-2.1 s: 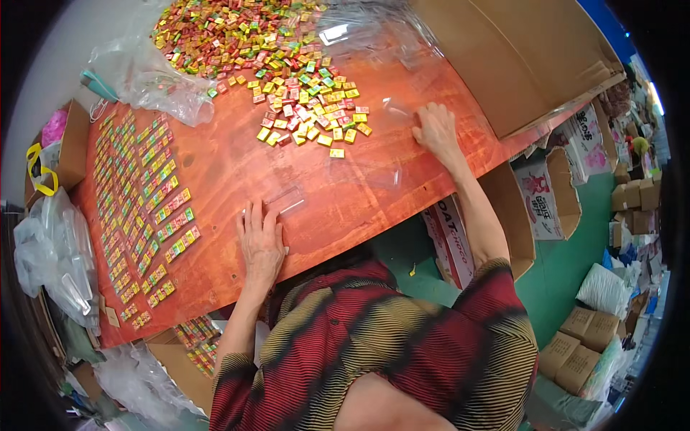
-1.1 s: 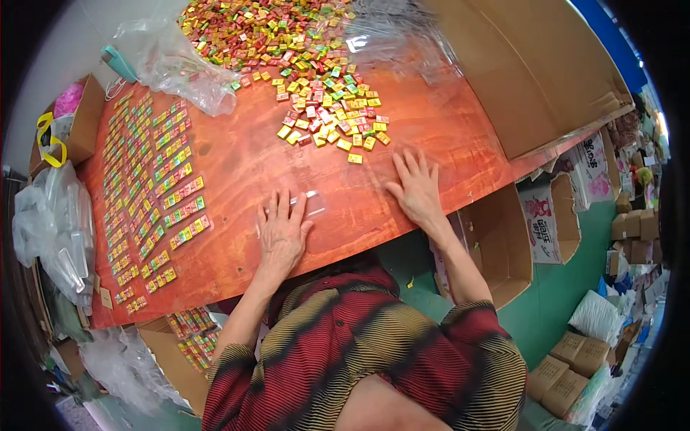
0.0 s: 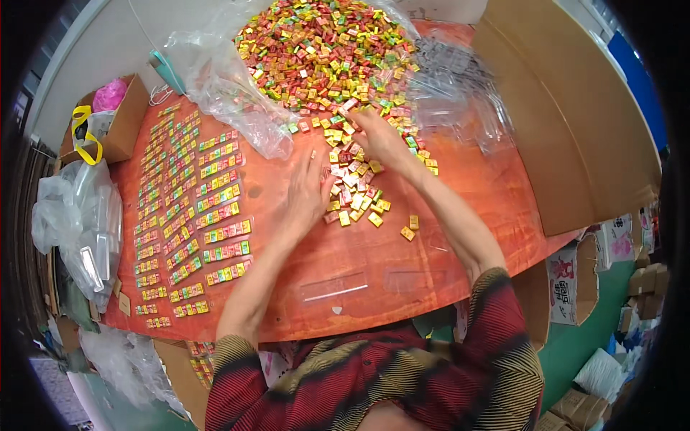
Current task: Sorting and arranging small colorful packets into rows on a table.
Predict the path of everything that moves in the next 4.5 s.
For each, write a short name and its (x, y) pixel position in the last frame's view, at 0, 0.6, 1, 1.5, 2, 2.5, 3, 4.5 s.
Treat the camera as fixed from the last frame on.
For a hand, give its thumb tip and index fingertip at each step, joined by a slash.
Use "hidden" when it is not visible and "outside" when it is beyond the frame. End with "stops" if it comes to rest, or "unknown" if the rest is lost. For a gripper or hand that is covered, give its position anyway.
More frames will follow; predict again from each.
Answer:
small red packet: hidden hidden hidden (341, 221) (341, 221) (328, 229) (314, 236) (306, 234)
left hand: (333, 180)/(321, 148) (328, 108)/(323, 86) (335, 159)/(338, 147) (340, 255)/(337, 225) (343, 265)/(339, 245) (336, 235)/(332, 228) (318, 248)/(313, 235) (315, 248)/(302, 236)
right hand: (357, 135)/(350, 115) (338, 104)/(336, 89) (348, 159)/(342, 152) (375, 241)/(365, 227) (392, 237)/(383, 223) (360, 209)/(361, 205) (368, 227)/(367, 219) (323, 232)/(322, 224)

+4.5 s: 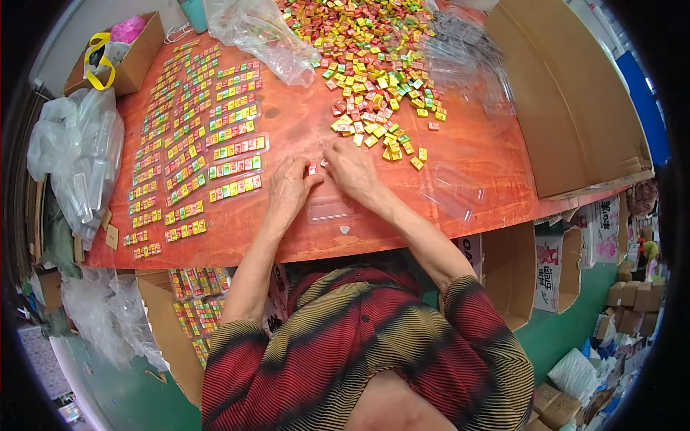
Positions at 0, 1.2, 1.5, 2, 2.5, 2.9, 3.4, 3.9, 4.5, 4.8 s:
small red packet: (313, 169) hidden hidden (343, 177) (349, 174) (348, 173) (351, 173) (350, 174) hidden hidden
small red packet: hidden (354, 174) (355, 169) (353, 175) (360, 173) (359, 173) (361, 172) (361, 172) (355, 172) (350, 191)
small yellow packet: hidden hidden hidden (370, 173) (369, 174) (369, 174) (369, 174) (369, 174) (365, 175) (358, 192)
small yellow packet: hidden hidden hidden hidden (389, 169) (394, 171) (382, 165) (375, 175) (369, 188) (365, 195)
left hand: (322, 180)/(310, 167) (345, 180)/(342, 163) (351, 184)/(348, 158) (353, 184)/(351, 169) (359, 185)/(357, 167) (357, 183)/(357, 166) (359, 182)/(360, 165) (358, 183)/(360, 163) (350, 184)/(352, 165) (342, 204)/(341, 187)
right hand: (331, 165)/(332, 158) (364, 177)/(355, 163) (362, 166)/(361, 153) (378, 182)/(378, 165) (395, 178)/(395, 168) (405, 162)/(409, 159) (385, 169)/(392, 164) (375, 186)/(377, 165) (368, 185)/(363, 165) (365, 201)/(361, 181)

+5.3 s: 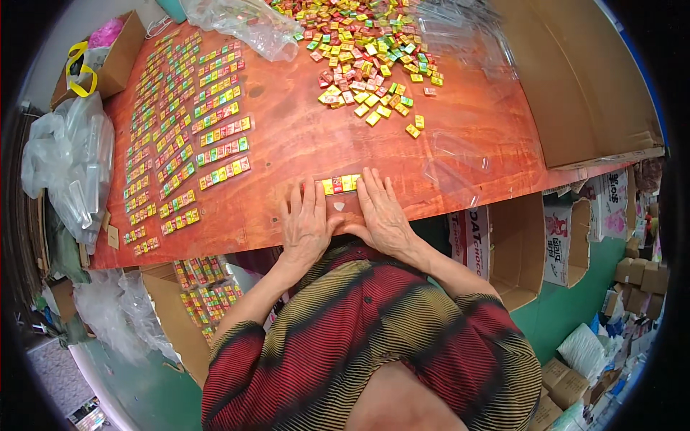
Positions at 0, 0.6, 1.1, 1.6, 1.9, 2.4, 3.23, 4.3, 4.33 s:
clear plastic tray: (340, 184) (275, 205) (223, 216) (228, 214) (228, 214) (235, 195) (227, 194) stops
clear plastic tray: (451, 184) (451, 184) (436, 182) (381, 174) (373, 184) (375, 180) (364, 175) stops
clear plastic tray: (460, 150) (460, 150) (460, 150) (448, 151) hidden hidden (477, 144) stops
small yellow packet: hidden hidden hidden hidden hidden hidden (336, 120) (321, 145) (321, 146)
small red packet: hidden hidden hidden hidden hidden hidden (354, 120) (341, 146) (342, 146)
left hand: (340, 219)/(319, 185) (316, 224)/(300, 189) (253, 209)/(232, 190) (383, 206)/(379, 176) (298, 219)/(267, 197) (269, 211)/(244, 191) (347, 143)/(351, 124) (329, 152)/(322, 137) (328, 153)/(322, 138)
right hand: (347, 230)/(362, 181) (317, 231)/(313, 191) (420, 193)/(422, 177) (456, 157)/(457, 148) (423, 164)/(426, 145) (384, 200)/(383, 168) (379, 135)/(367, 121) (360, 139)/(358, 132) (353, 143)/(351, 137)

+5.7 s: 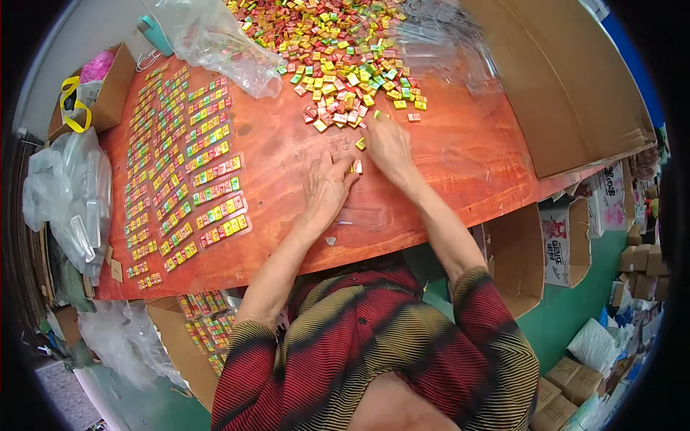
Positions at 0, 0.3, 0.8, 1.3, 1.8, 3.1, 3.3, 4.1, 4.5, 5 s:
clear plastic tray: (356, 217) (356, 217) (356, 217) (356, 217) (356, 217) (356, 217) (356, 217) (356, 217) (349, 218) (336, 217)
small yellow packet: (353, 168) (339, 168) (323, 171) (328, 167) hidden (316, 174) (316, 175) hidden hidden hidden
small red packet: (358, 166) (345, 167) (331, 169) (337, 165) hidden (325, 173) (324, 172) hidden hidden hidden
small red packet: hidden hidden (346, 167) (346, 167) (355, 166) (356, 164) (356, 164) (357, 175) (357, 213) (351, 211)
left hand: (355, 178)/(352, 160) (344, 177)/(341, 161) (329, 180)/(326, 164) (338, 177)/(334, 158) (335, 182)/(339, 158) (322, 185)/(321, 167) (330, 188)/(325, 161) (344, 186)/(346, 167) (344, 232)/(336, 201) (353, 241)/(334, 202)
right hand: (366, 139)/(369, 137) (361, 130)/(364, 125) (374, 162)/(369, 145) (368, 161)/(367, 154) (366, 176)/(360, 156) (336, 171)/(335, 163) (360, 166)/(359, 148) (359, 183)/(353, 165) (371, 238)/(372, 208) (360, 251)/(364, 205)

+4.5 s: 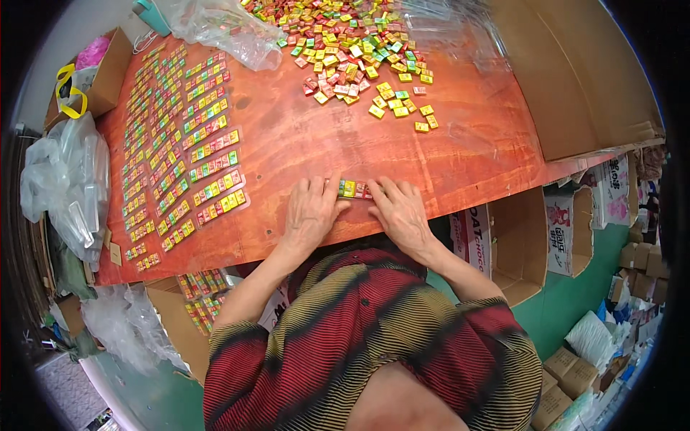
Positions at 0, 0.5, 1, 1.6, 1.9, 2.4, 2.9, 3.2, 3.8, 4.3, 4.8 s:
clear plastic tray: (350, 192) (343, 188) (234, 229) (217, 236) stops
clear plastic tray: (473, 142) hidden hidden (439, 163) (400, 168) (342, 168) (353, 173) (349, 178) (349, 176) (345, 177) (341, 175)
clear plastic tray: hidden hidden hidden hidden hidden (464, 86) (456, 122) (447, 129) (447, 129) (447, 129) (461, 146)
clear plastic tray: hidden hidden hidden hidden hidden hidden hidden (459, 64) (464, 101) (466, 116) (480, 124)
left hand: (346, 209)/(337, 176) (354, 218)/(335, 178) (261, 233)/(235, 210) (318, 214)/(306, 187) (372, 204)/(370, 171) (322, 205)/(315, 179) (333, 210)/(327, 183) (336, 215)/(328, 189) (334, 208)/(330, 185) (329, 207)/(329, 186) (330, 204)/(329, 179)
right hand: (373, 215)/(374, 184) (362, 229)/(366, 181) (278, 258)/(262, 221) (433, 166)/(444, 142) (373, 190)/(370, 179) (466, 92)/(466, 86) (453, 135)/(453, 131) (445, 93)/(448, 81) (460, 113)/(454, 105) (467, 129)/(461, 118) (426, 165)/(429, 144)

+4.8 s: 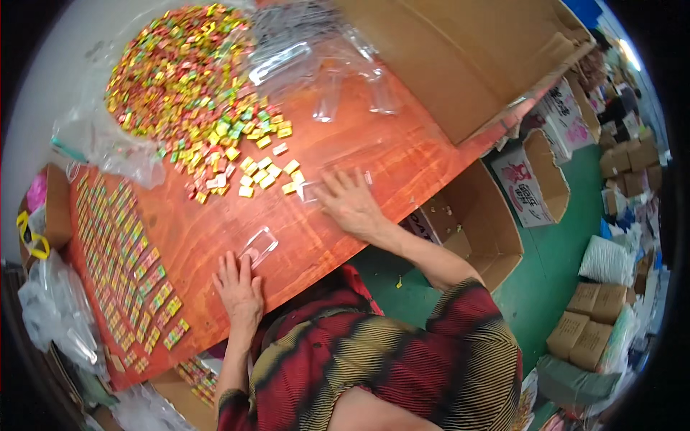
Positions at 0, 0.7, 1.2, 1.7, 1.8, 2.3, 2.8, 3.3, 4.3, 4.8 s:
clear plastic tray: (256, 249) (237, 267) (248, 257) (250, 270) (252, 270) (242, 273) stops
clear plastic tray: (334, 185) (308, 227) (260, 244) stops
left hand: (255, 278)/(245, 257) (242, 285)/(231, 265) (232, 197)/(218, 177) (263, 266)/(241, 242) (270, 268)/(250, 244) (210, 218)/(202, 206) (224, 230)/(217, 222) (238, 219)/(231, 208) (243, 221)/(233, 209) (254, 221)/(245, 208)
right hand: (327, 208)/(320, 187) (315, 213)/(314, 183) (236, 195)/(230, 169) (305, 219)/(295, 196) (315, 207)/(307, 185) (229, 207)/(224, 201) (239, 198)/(236, 192) (278, 157)/(256, 137) (272, 162)/(275, 157) (272, 197)/(271, 193)

